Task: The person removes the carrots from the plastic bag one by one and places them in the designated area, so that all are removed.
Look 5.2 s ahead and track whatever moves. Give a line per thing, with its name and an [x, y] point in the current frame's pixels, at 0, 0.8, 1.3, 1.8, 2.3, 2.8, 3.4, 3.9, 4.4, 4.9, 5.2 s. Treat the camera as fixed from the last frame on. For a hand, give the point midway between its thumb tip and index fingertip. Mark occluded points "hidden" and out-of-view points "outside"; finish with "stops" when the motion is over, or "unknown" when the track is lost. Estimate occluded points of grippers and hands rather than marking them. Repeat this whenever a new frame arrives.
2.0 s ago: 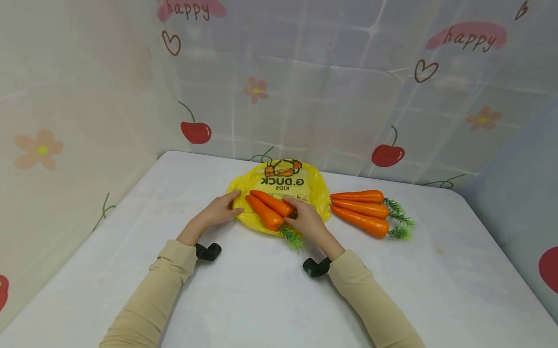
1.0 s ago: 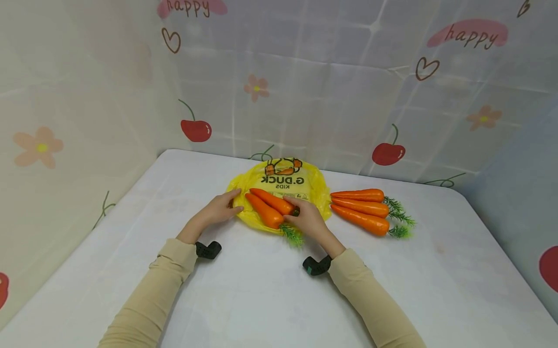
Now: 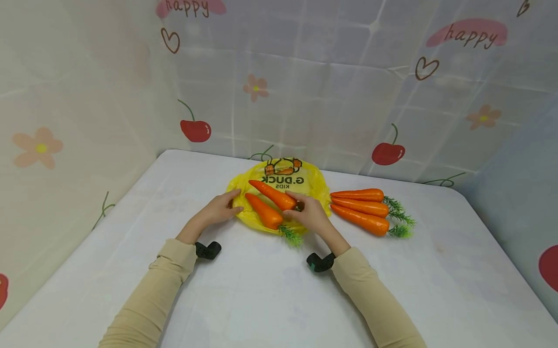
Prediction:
orange toy carrot with green leaves: [276, 195] [289, 183] [302, 175] [316, 180] [332, 191] [345, 201] [362, 215] [365, 229] stops
right hand: [286, 202] [303, 190] [316, 183] [330, 188] [346, 200] [359, 208] [377, 221] [380, 234] stops

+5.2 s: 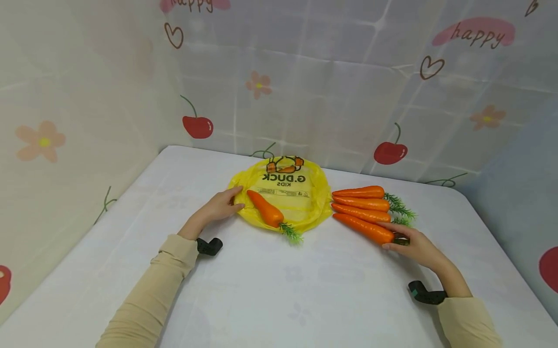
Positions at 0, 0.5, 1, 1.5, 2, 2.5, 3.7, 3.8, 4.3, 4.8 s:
right hand: [384, 235] [387, 234] [392, 232] [395, 227] [391, 206] [323, 195] [274, 213] [275, 214] [276, 213] [280, 210]

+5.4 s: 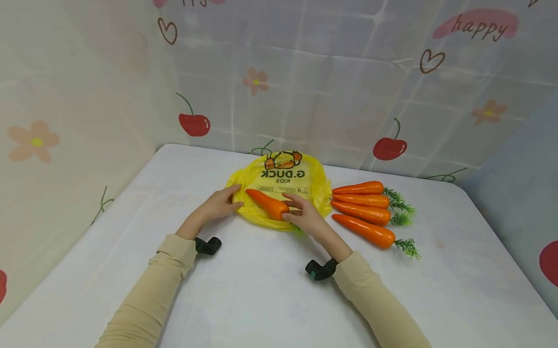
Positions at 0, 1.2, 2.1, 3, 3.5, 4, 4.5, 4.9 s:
orange toy carrot with green leaves: [269, 205] [270, 208] [274, 203] [292, 205] [308, 209] [333, 219] [357, 233] [363, 243]
right hand: [284, 204] [285, 212] [292, 210] [313, 214] [330, 217] [354, 229] [380, 241] [389, 249]

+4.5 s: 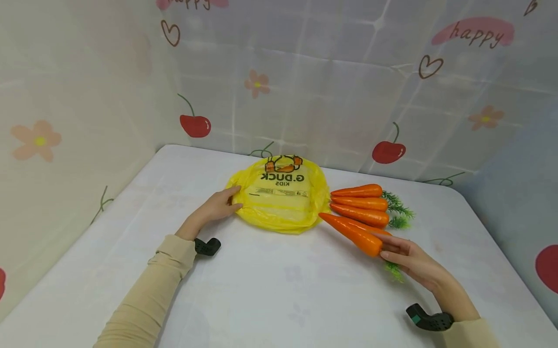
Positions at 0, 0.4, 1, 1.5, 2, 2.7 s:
orange toy carrot with green leaves: [356, 235] [361, 245] [369, 249] stops
right hand: [378, 243] [388, 251] [395, 255] [395, 248] stops

